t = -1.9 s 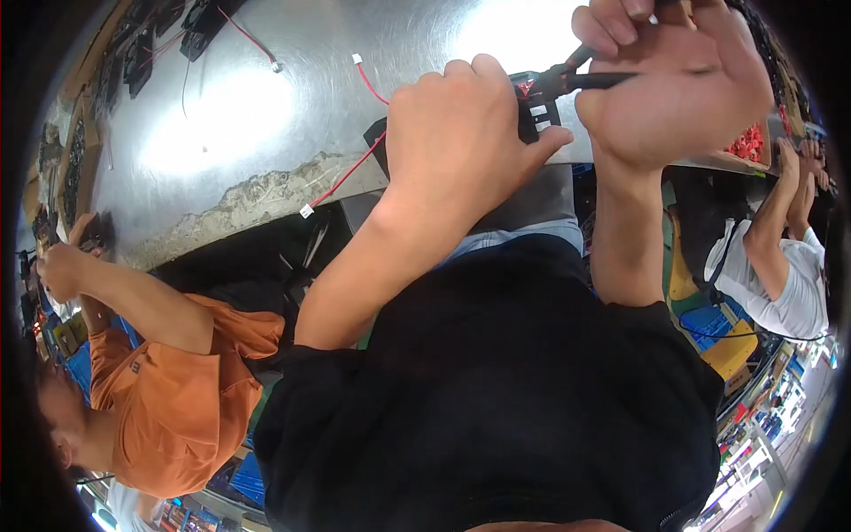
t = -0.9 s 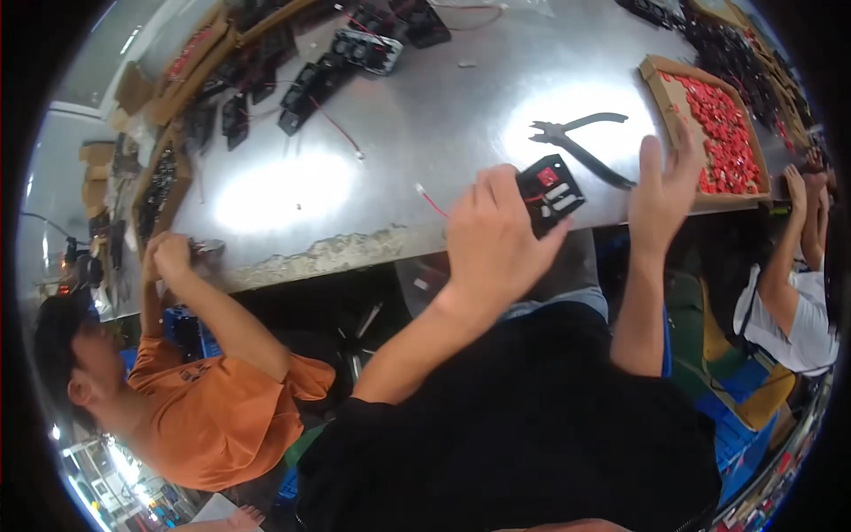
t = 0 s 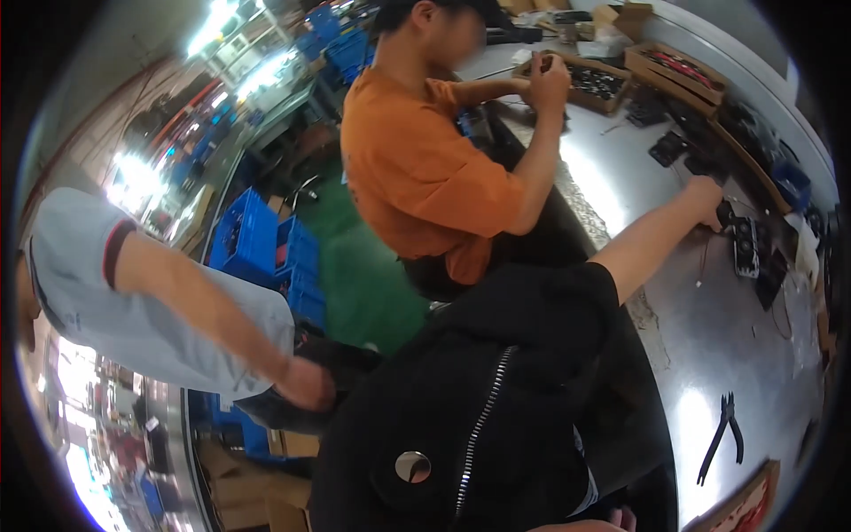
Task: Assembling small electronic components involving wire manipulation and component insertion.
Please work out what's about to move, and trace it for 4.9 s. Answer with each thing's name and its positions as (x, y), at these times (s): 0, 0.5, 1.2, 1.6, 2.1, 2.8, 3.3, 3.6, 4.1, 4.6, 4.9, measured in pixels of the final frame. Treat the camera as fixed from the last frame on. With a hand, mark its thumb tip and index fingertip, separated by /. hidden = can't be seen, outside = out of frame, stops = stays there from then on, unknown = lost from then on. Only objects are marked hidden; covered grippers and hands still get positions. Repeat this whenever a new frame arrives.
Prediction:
black fan panel with wires: (713, 193) (706, 128) (746, 495) (708, 502) (704, 436) (722, 410) (723, 397) (718, 395) (717, 415) (716, 419) (720, 408)
red connector: hidden hidden hidden hidden hidden hidden (694, 433) (691, 431) (687, 439) (680, 438) (678, 437)
left hand: (719, 233)/(711, 208) (724, 157)/(688, 150) (693, 424)/(690, 401) (679, 465)/(732, 469) (663, 434)/(703, 425) (697, 422)/(710, 435) (693, 431)/(715, 404) (687, 427)/(710, 402) (679, 438)/(709, 417) (682, 438)/(708, 415) (688, 433)/(705, 414)
right hand: (621, 508)/(628, 505) (627, 418)/(643, 396) (731, 475)/(723, 470) (705, 467)/(707, 455) (718, 507)/(724, 503) unknown

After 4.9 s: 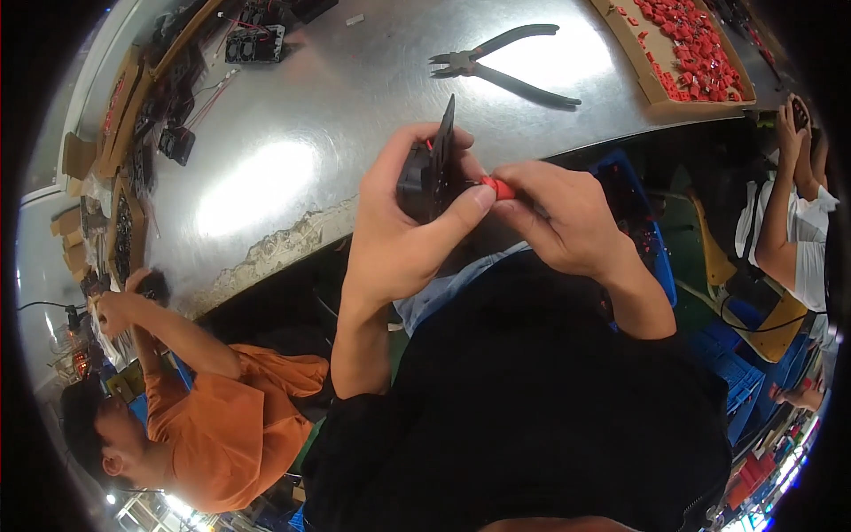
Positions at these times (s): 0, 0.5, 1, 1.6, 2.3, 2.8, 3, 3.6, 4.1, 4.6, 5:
black fan panel with wires: (431, 170) (407, 196) (419, 203) (399, 188) (424, 162) (413, 168) (418, 165) (418, 165) (407, 183) stops
red connector: (496, 189) (490, 181) (446, 168) (426, 159) (419, 138) (418, 143) (426, 143) (445, 134) (450, 144) stops
small red plastic piece: hidden hidden hidden hidden hidden hidden hidden hidden (500, 120) (461, 140) (464, 143)
left hand: (488, 187)/(465, 140) (435, 190)/(441, 153) (451, 221)/(444, 180) (419, 213)/(414, 186) (427, 188)/(393, 163) (419, 193)/(404, 157) (417, 192)/(404, 156) (431, 183)/(414, 148) (470, 186)/(421, 158) (479, 181)/(431, 152) (481, 182)/(433, 154)
right hand: (500, 204)/(497, 178) (486, 192)/(483, 198) (451, 183)/(451, 162) (443, 173)/(449, 155) (455, 166)/(456, 135) (537, 113)/(525, 88) (658, 36)/(658, 23) (637, 20)/(640, 20) (515, 116)/(493, 97) (471, 146)/(457, 128) (477, 144)/(461, 127)

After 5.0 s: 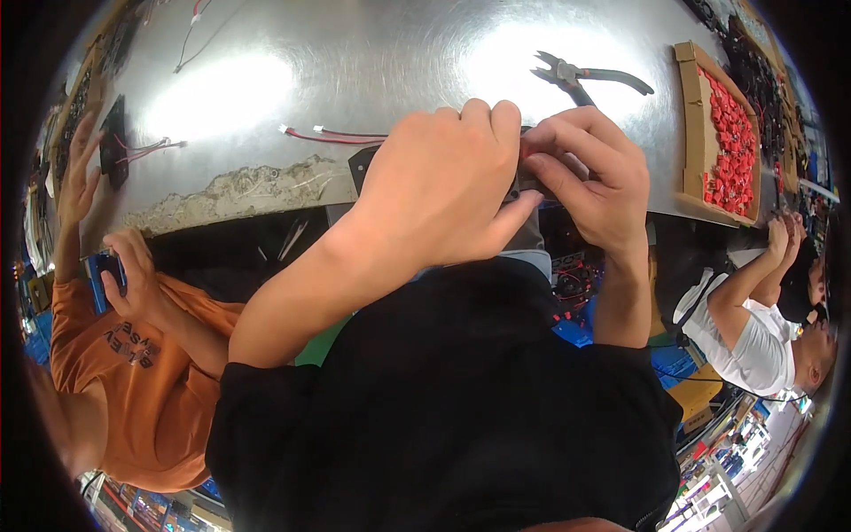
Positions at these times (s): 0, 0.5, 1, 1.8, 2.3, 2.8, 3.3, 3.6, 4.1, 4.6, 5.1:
black cutting pliers: (584, 80) (584, 80) (584, 80) (606, 67) (589, 115) (583, 126) (581, 118) (581, 123) (587, 127) (584, 134) (582, 143)
black fan panel with wires: (445, 164) (447, 162) (446, 154) (447, 141) (446, 147) (448, 145) (439, 141) stops
red connector: (517, 143) (522, 144) (501, 130) (509, 130) stops
left hand: (521, 194)/(487, 144) (514, 190)/(483, 142) (511, 180)/(467, 135) (518, 177)/(460, 124) (520, 181)/(463, 132) (528, 175)/(471, 123) (523, 168)/(462, 123) (525, 172)/(463, 124) unknown
right hand: (538, 156)/(533, 132) (549, 166)/(541, 139) (556, 158)/(540, 138) (616, 4)/outside (783, 87)/(662, 43) (760, 113)/(704, 116) (764, 103)/(730, 90) (750, 133)/(714, 80) (777, 137)/(739, 83) (782, 157)/(672, 56) (793, 174)/(678, 49)

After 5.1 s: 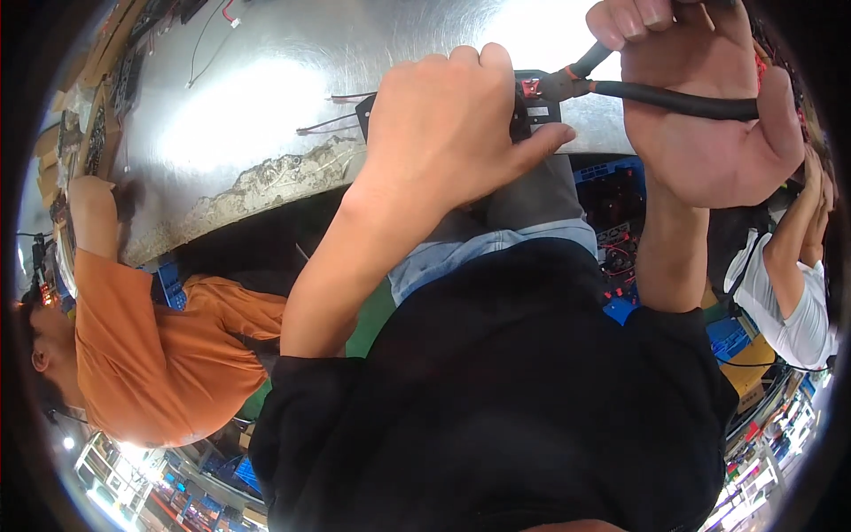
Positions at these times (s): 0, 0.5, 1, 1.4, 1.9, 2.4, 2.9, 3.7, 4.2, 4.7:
black cutting pliers: (600, 80) (633, 82) (567, 15) (477, 145) (616, 29) (595, 57) (579, 74) (587, 66) (561, 32) (472, 13)
black fan panel with wires: (461, 112) (462, 113) (359, 105) (540, 108) (460, 106) (468, 109) (462, 112) (461, 114) (440, 117) (461, 116)
left hand: (560, 132)/(478, 93) (551, 133)/(481, 95) (540, 118)/(531, 93) (529, 116)/(473, 107) (544, 130)/(470, 88) (554, 132)/(479, 91) (549, 131)/(480, 91) (551, 137)/(483, 95) (551, 131)/(535, 82) (562, 141)/(513, 70)

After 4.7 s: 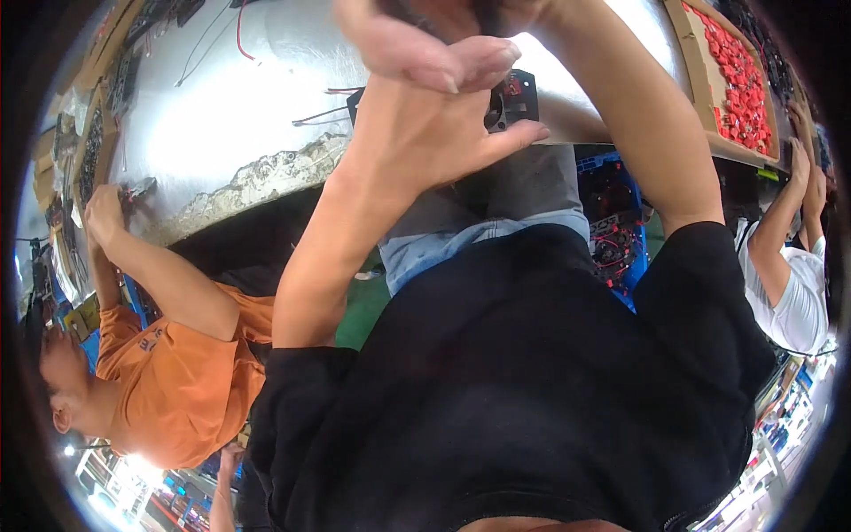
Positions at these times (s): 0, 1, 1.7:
black cutting pliers: (459, 16) (572, 47) (596, 69)
left hand: (548, 133)/(501, 67) (534, 123)/(465, 82) (539, 121)/(469, 83)

